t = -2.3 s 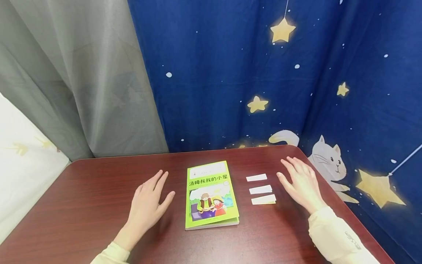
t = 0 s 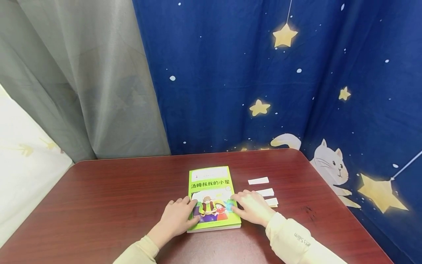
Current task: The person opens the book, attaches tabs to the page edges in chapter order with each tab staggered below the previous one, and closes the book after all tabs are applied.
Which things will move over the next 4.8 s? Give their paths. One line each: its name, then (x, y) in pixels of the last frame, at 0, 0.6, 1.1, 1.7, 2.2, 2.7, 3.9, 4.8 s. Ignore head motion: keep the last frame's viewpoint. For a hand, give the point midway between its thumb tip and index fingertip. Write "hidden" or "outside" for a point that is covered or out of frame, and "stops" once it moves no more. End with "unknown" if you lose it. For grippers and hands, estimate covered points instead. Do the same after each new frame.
green illustrated paperback book: (213, 199) (213, 199) (213, 199) (213, 199) (213, 199) (213, 198) (212, 199) (202, 198)
left hand: (193, 211) (193, 213) (199, 220) (199, 220) (203, 220) (204, 222) (197, 199) (163, 200)

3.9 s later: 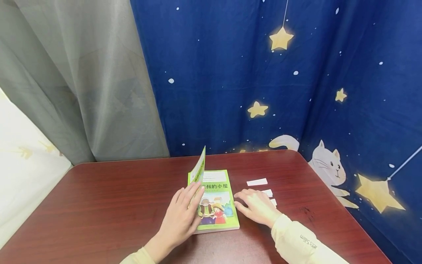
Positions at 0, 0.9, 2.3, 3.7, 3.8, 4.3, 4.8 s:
green illustrated paperback book: (210, 199) (200, 199) (190, 202) stops
left hand: (195, 200) (161, 201) (194, 217) (198, 220) (198, 220) (197, 219) (195, 218)
right hand: (231, 202) (231, 203) (231, 205) (228, 213) stops

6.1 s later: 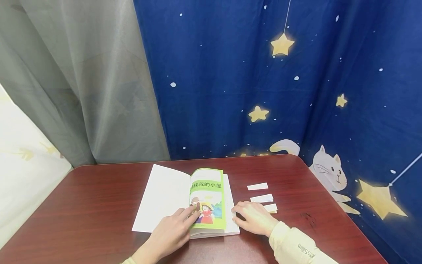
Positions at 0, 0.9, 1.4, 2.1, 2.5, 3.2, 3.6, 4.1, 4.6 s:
left hand: (191, 221) (180, 207) (175, 208) (184, 216) (194, 225) (197, 227) (196, 226) (195, 225) (193, 224)

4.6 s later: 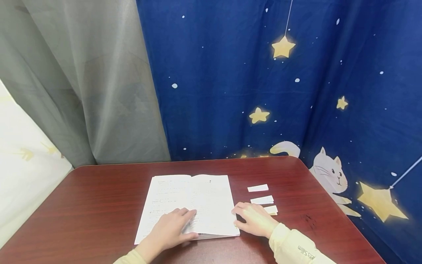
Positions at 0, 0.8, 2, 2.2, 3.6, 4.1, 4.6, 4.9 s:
left hand: (193, 224) (189, 221) (170, 205) (170, 208) (197, 226) (195, 224) (191, 223) (191, 221)

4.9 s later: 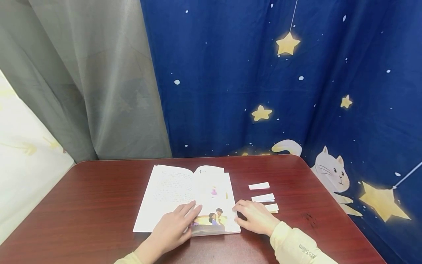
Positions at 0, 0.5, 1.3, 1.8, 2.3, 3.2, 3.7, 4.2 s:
left hand: (192, 217) (189, 209) (170, 208) (165, 219) (161, 221) (158, 222) (160, 218) (162, 223)
right hand: (231, 216) (231, 216) (231, 216) (227, 210) (210, 193) (183, 185) (181, 190) (180, 192)

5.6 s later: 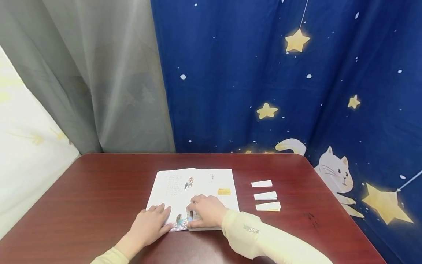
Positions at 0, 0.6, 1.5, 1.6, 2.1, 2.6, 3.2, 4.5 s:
left hand: (167, 218) (167, 218) (167, 218) (167, 218) (167, 218) (176, 205) (222, 182) (250, 185)
right hand: (184, 219) (185, 224) (187, 228) (187, 229) (187, 228) (212, 219) (257, 183) (260, 181)

